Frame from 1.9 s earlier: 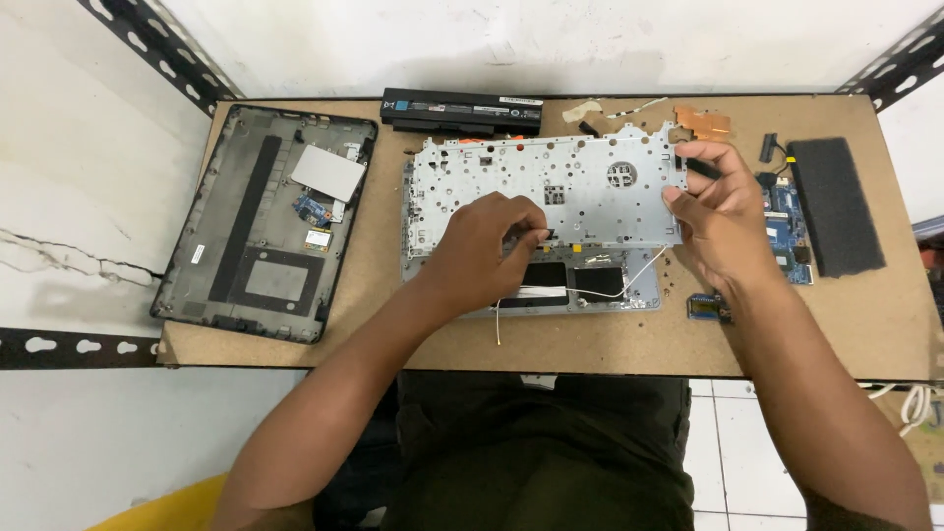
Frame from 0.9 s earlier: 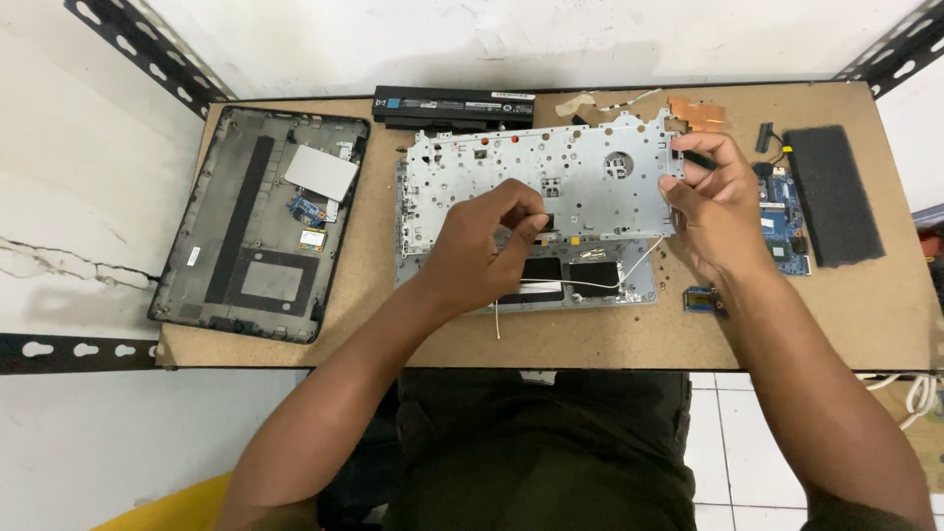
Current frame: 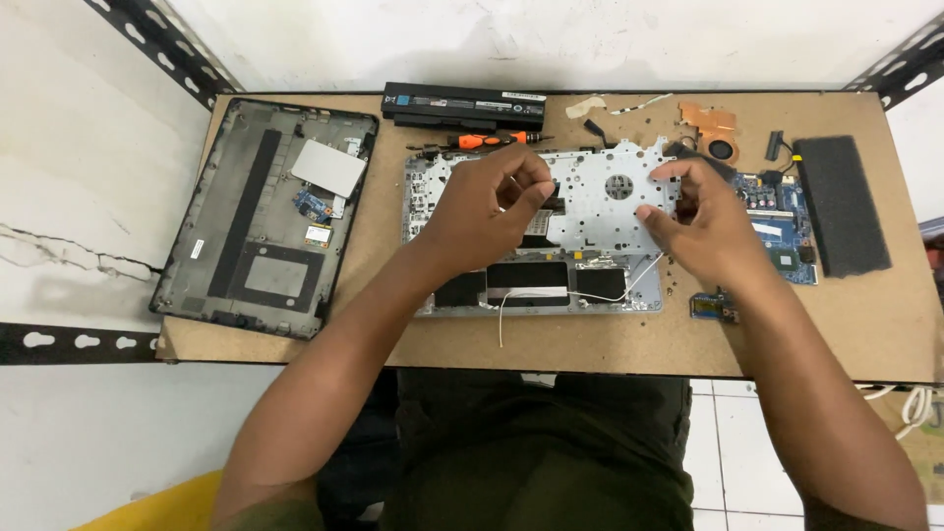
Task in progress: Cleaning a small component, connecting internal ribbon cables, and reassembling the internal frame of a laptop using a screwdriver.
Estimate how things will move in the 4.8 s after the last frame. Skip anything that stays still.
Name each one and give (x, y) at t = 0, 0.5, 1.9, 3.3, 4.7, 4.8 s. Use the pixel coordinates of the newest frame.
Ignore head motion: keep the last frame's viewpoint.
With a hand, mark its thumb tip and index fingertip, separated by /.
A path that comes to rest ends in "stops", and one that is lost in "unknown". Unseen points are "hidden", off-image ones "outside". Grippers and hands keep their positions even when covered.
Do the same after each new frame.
perforated metal keyboard backplate: (563, 201) (542, 202) stops
black keyboard ribbon cable: (552, 207) (529, 243) stops
left hand: (547, 185)/(551, 188) (410, 186)/(423, 168) (421, 221)/(411, 189) (432, 224)/(425, 196) (416, 217)/(409, 191) (416, 217)/(409, 190)
right hand: (650, 218)/(661, 186) (641, 227)/(664, 184) (624, 207)/(653, 159) (618, 217)/(647, 163) (663, 182)/(664, 160) (663, 183)/(661, 162)

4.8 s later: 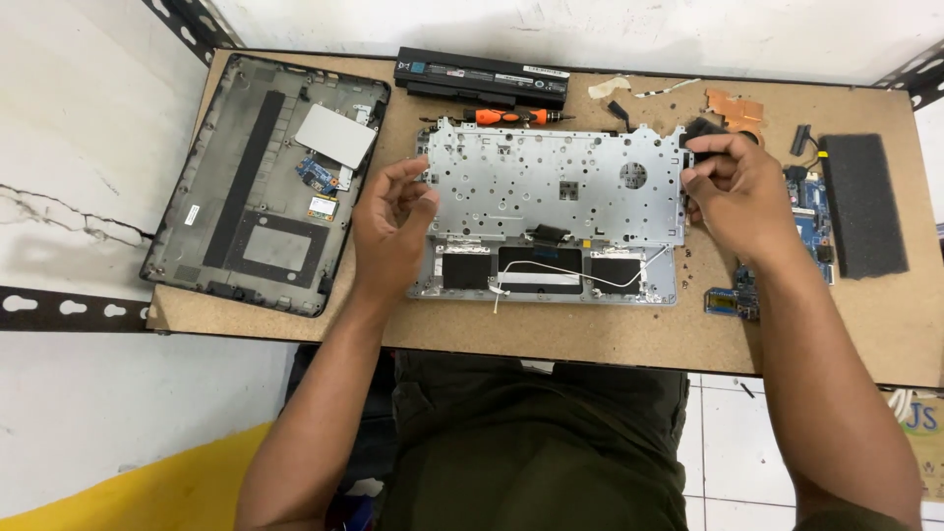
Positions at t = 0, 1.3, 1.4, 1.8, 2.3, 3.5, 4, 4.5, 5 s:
perforated metal keyboard backplate: (555, 186) (547, 185) (550, 182) (559, 177) (566, 164) (543, 185) stops
left hand: (431, 195)/(424, 166) (431, 201)/(423, 178) (430, 201)/(424, 180) (426, 198)/(420, 181) (412, 189)/(407, 175) (416, 191)/(422, 176) (423, 197)/(427, 181) (431, 199)/(435, 182) (433, 198)/(434, 178)
right hand: (687, 173)/(687, 151) (669, 168)/(671, 141) (676, 164)/(683, 136) (696, 156)/(704, 124) (711, 141)/(729, 108) (666, 174)/(668, 144) (659, 175)/(662, 151) (652, 180)/(660, 154) (651, 178)/(659, 151)

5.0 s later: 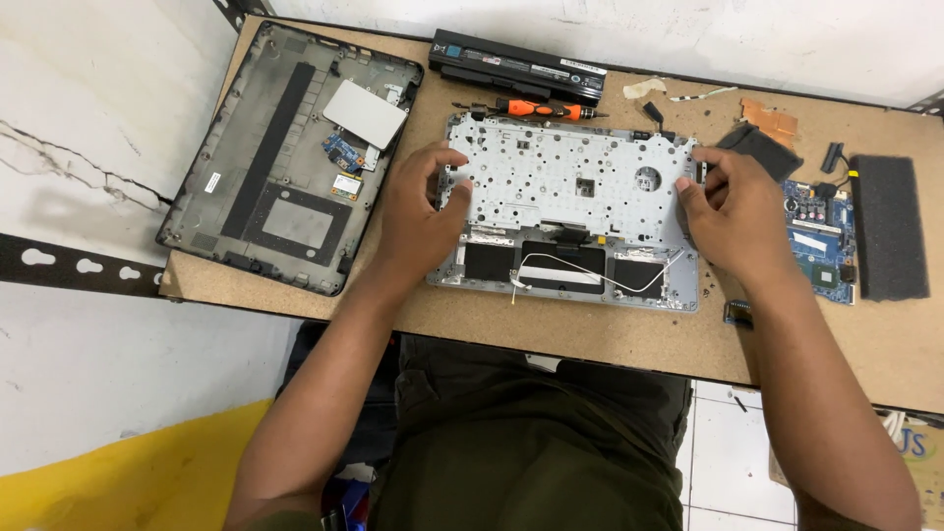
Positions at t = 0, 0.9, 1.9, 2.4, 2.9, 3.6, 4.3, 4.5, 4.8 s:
black keyboard ribbon cable: (572, 233) (572, 233) (572, 233) (572, 233) (572, 233) (572, 233) (572, 233) (581, 229) (589, 214)
left hand: (464, 184)/(467, 163) (475, 194)/(470, 156) (479, 195)/(475, 160) (480, 195)/(480, 168) (475, 188)/(475, 166) (458, 174)/(460, 163) (537, 224)/(550, 195) (568, 232)/(576, 214) (573, 209)/(567, 220)
right hand: (683, 182)/(693, 155) (677, 184)/(691, 158) (675, 184)/(693, 161) (677, 185)/(701, 146) (674, 184)/(704, 146) (694, 179)/(702, 167) (694, 175)/(704, 160) (694, 173)/(708, 159) (714, 164)/(721, 148)

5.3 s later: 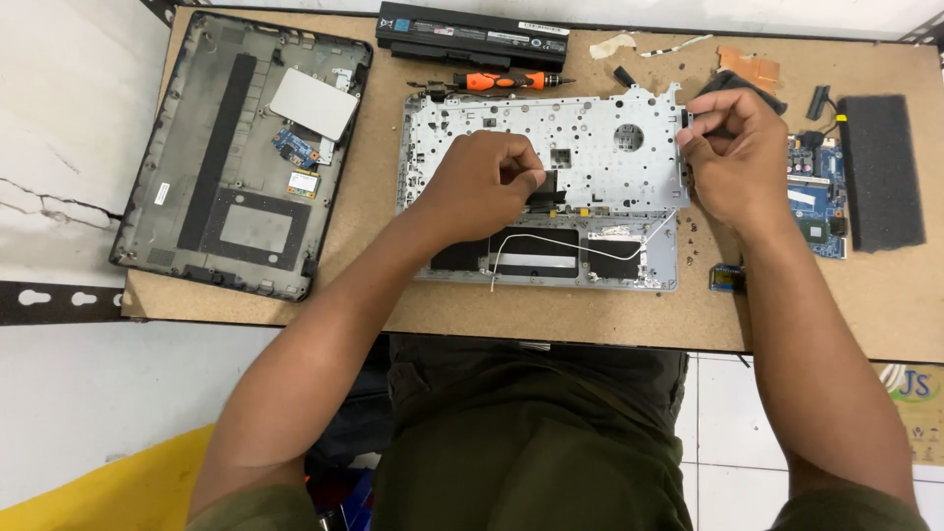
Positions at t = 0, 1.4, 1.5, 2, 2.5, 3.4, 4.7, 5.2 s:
perforated metal keyboard backplate: (549, 155) (558, 171) (557, 174) (557, 175) (556, 178) (560, 176) (545, 209) (532, 206)
left hand: (538, 177)/(536, 191) (447, 141)/(435, 109) (447, 143)/(437, 114) (452, 150)/(449, 131) (450, 164)/(451, 137) (449, 153)/(451, 136) (427, 176)/(426, 151) (413, 169)/(412, 143)
right hand: (682, 130)/(690, 113) (680, 155)/(698, 143) (673, 152)/(694, 155) (674, 161)/(696, 170) (671, 171)/(695, 177) (679, 165)/(699, 171) (681, 177)/(685, 159) (720, 120)/(679, 144)

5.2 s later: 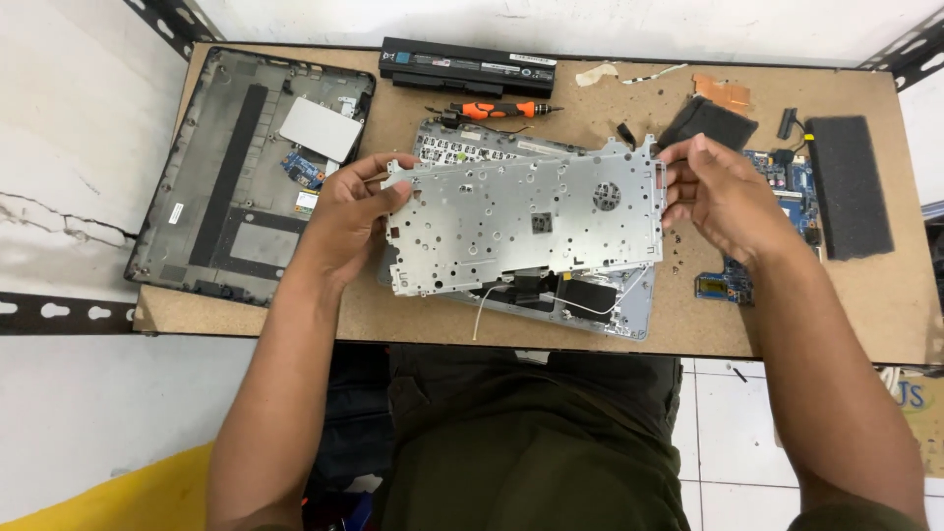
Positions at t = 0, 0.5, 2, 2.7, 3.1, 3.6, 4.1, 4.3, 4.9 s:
perforated metal keyboard backplate: (525, 221) (537, 232) (622, 205) (592, 131) (566, 181) (616, 190) (591, 177) (587, 180) (565, 158)
left hand: (414, 187)/(413, 164) (405, 194)/(411, 173) (535, 352)/(551, 327) (776, 344)/(815, 272) (580, 287)/(596, 277) (466, 228)/(458, 242) (502, 227)/(497, 212) (519, 226)/(515, 204) (562, 232)/(539, 220)
right hand: (695, 140)/(660, 162) (640, 186)/(643, 167) (798, 118)/(726, 54) (754, 210)/(679, 164) (766, 194)/(702, 190) (836, 164)/(747, 143) (755, 146)/(685, 149) (736, 148)/(687, 151) (701, 129)/(665, 126)

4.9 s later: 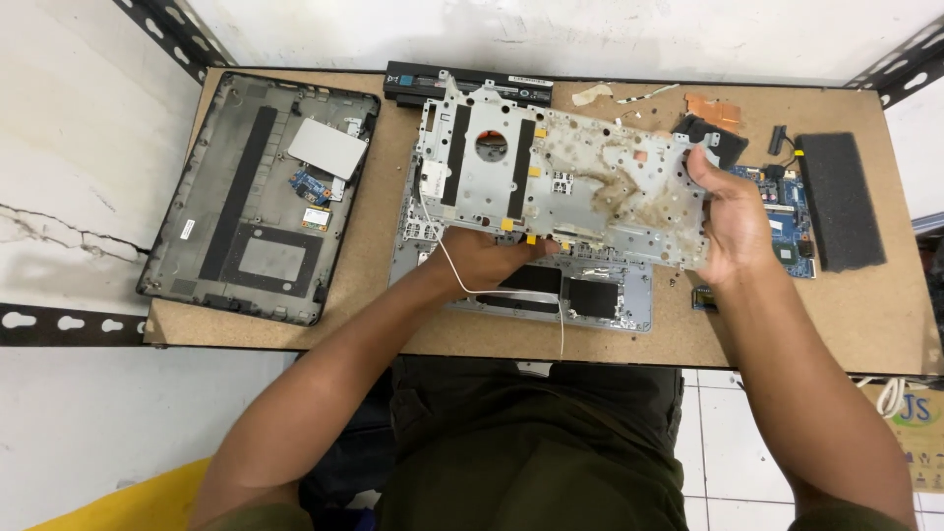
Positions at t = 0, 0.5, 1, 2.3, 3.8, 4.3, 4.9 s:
perforated metal keyboard backplate: (561, 174) (557, 174) (549, 171) (549, 184) (570, 195) (542, 208) (533, 208)
black keyboard ribbon cable: hidden hidden (558, 229) (546, 218) (564, 227) (536, 234) (536, 234)
left hand: (557, 246)/(536, 234) (535, 267)/(506, 258) (538, 249)/(524, 204) (427, 197)/(450, 182) (555, 226)/(565, 225) (519, 186)/(534, 177) (422, 181)/(417, 165)
right hand: (689, 147)/(656, 143) (681, 147)/(649, 145) (668, 149)/(637, 152) (656, 149)/(664, 150) (645, 168)/(644, 156) (634, 190)/(655, 164) (644, 190)/(651, 164)

